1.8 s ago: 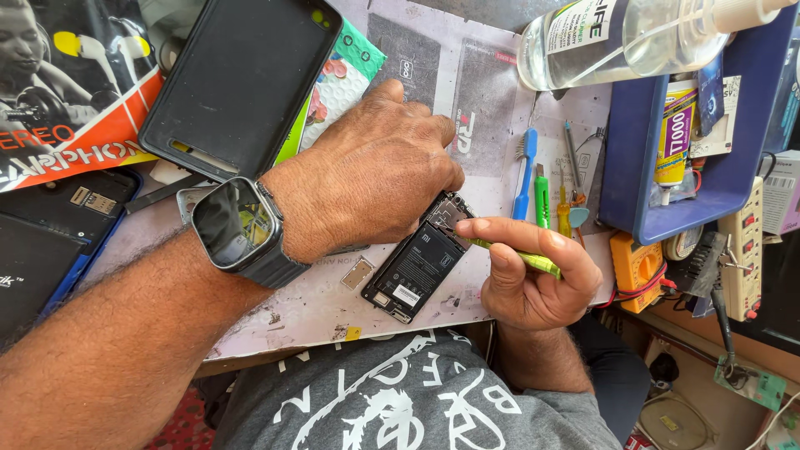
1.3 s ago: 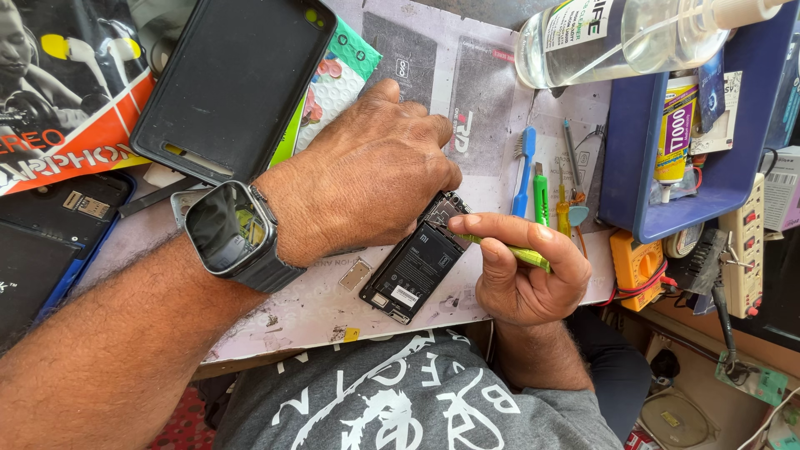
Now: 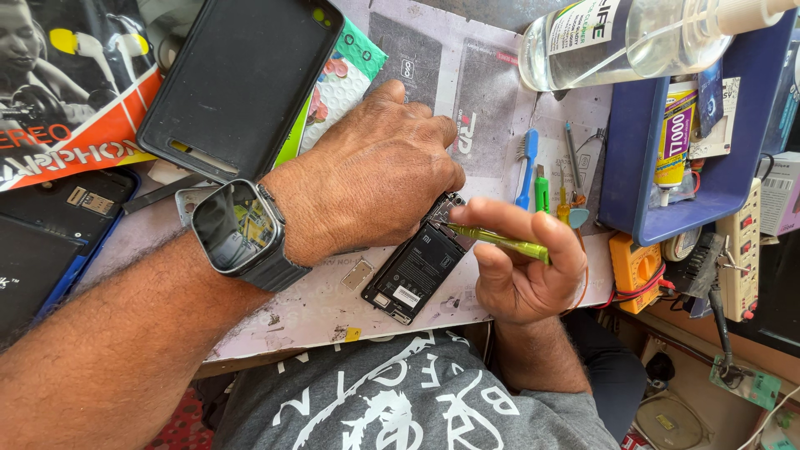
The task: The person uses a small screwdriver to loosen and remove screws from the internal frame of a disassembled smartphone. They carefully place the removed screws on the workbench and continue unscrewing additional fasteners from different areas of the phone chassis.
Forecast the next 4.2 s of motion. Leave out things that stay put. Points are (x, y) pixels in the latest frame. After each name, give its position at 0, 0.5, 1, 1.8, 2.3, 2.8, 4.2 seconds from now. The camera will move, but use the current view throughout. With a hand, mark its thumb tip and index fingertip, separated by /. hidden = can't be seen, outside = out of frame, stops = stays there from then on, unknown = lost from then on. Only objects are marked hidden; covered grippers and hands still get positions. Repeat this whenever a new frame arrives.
lime-green precision screwdriver: (500, 240) (488, 244) (488, 256) (489, 259) (494, 259) (491, 258) (496, 264)
left hand: (423, 202)/(440, 192) (426, 203)/(450, 193) (406, 236)/(454, 196) (406, 242)/(453, 195) (404, 242)/(453, 194) (402, 242)/(450, 196) (404, 245)/(458, 198)
right hand: (484, 251)/(545, 210) (487, 241)/(495, 208) (477, 264)/(510, 237) (493, 247)/(510, 226) (490, 255)/(523, 221) (479, 250)/(510, 224) (491, 260)/(519, 238)

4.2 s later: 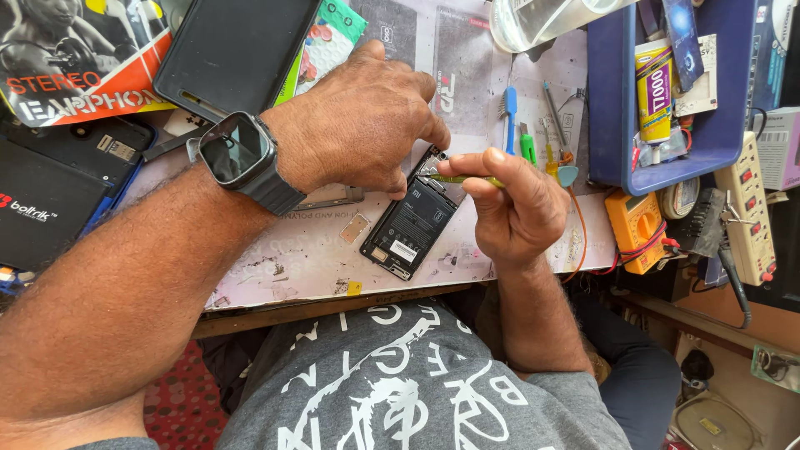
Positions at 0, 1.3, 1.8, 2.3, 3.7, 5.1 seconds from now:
right hand: (470, 182)/(489, 149) (464, 181)/(483, 146) (452, 195)/(475, 161) (451, 197)/(481, 151) (454, 193)/(488, 151) (456, 186)/(502, 148)

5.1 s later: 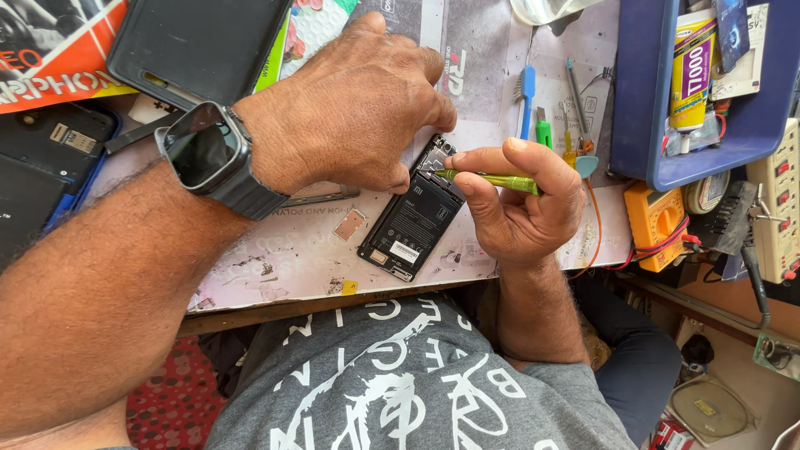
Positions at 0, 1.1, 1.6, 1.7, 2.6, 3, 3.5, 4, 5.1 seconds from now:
lime-green precision screwdriver: (490, 180) (529, 181) (540, 189) (541, 188) (556, 246) (562, 236) (524, 236) (575, 203) (351, 144)
left hand: (399, 172)/(442, 127) (398, 154)/(442, 124) (408, 114)/(438, 109) (419, 107)/(448, 93) (514, 253)/(525, 209) (477, 367)/(465, 355) (490, 344)/(455, 309) (489, 326)/(490, 318) (502, 320)/(499, 315)
right hand: (463, 181)/(517, 141) (524, 183)/(592, 144) (540, 188)/(605, 154) (543, 191)/(609, 155) (564, 256)/(624, 228) (573, 233)/(620, 209) (518, 235)/(563, 215) (579, 204)/(624, 188) (349, 149)/(367, 71)

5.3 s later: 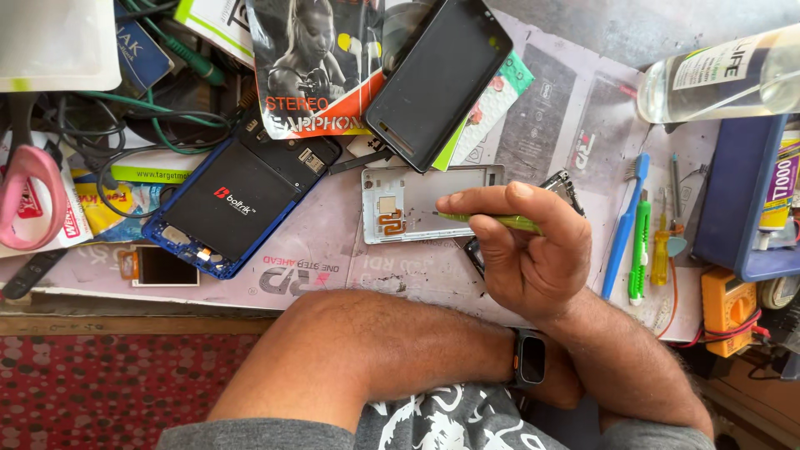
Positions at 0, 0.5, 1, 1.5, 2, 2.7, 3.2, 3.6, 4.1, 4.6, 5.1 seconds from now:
lime-green precision screwdriver: (495, 220) (489, 225) (688, 189) (689, 198) (673, 195) (708, 240) (701, 239) (699, 269) (667, 270) (668, 265) (678, 252)
left hand: (568, 396)/(565, 389) (570, 405)/(567, 397) (602, 373)/(594, 366) (601, 225)/(612, 196) (603, 220)/(618, 210) (604, 212)/(604, 207) (602, 211)/(603, 206) (549, 239)/(567, 214) (541, 241)/(563, 207) stops
right hand: (485, 224)/(520, 184) (481, 228)/(512, 186) (734, 179)/(773, 144) (739, 187)/(767, 149) (721, 185)/(745, 146) (734, 247)/(796, 226) (715, 244)/(786, 222) (696, 270)/(765, 254) (656, 269)/(710, 256) (662, 262)/(718, 250) (677, 250)/(735, 239)

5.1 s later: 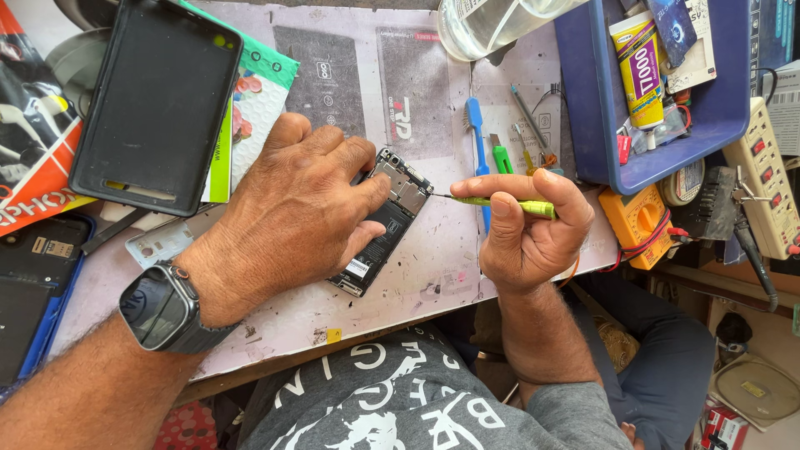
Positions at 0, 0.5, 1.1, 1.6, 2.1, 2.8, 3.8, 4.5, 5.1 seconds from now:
lime-green precision screwdriver: (500, 204) (495, 200) (493, 202) (468, 192) (450, 186) (476, 185) (476, 195) (479, 191) (473, 188)
left hand: (379, 236)/(377, 189) (378, 232)/(376, 184) (382, 235)/(377, 189) (353, 231)/(350, 191) (357, 211)/(354, 159) (369, 208)/(365, 158) (364, 221)/(371, 167) stops
right hand: (501, 200)/(544, 174) (494, 197)/(529, 169) (487, 195)/(522, 165) (432, 188)/(460, 165) (439, 176)/(454, 144) (456, 177)/(478, 139) (454, 192)/(483, 152) (453, 189)/(482, 154) (458, 184)/(475, 146)

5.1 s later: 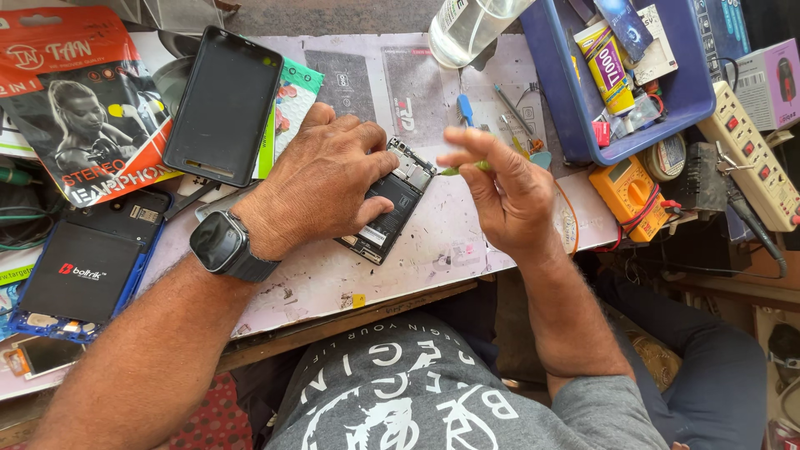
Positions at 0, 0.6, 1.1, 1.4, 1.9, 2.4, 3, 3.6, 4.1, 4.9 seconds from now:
lime-green precision screwdriver: (470, 167) (472, 170) (473, 170) (529, 150) (516, 112) (485, 115) (478, 119) (308, 214) (286, 213) (433, 95)
left hand: (390, 210)/(393, 163) (390, 212)/(392, 167) (390, 210)/(390, 168) (406, 196)/(403, 145) (335, 80)/(314, 100) (340, 91)/(330, 91) (322, 78)/(307, 83) (237, 32)/(227, 61) (252, 45)/(239, 69) (387, 131)/(379, 95)
right hand: (459, 168)/(467, 133) (455, 168)/(469, 134) (463, 171)/(483, 134) (526, 147)/(559, 116) (519, 111)/(562, 76) (484, 120)/(508, 90) (478, 127)/(513, 86) (312, 219)/(303, 188) (286, 214)/(280, 177) (468, 73)/(455, 58)

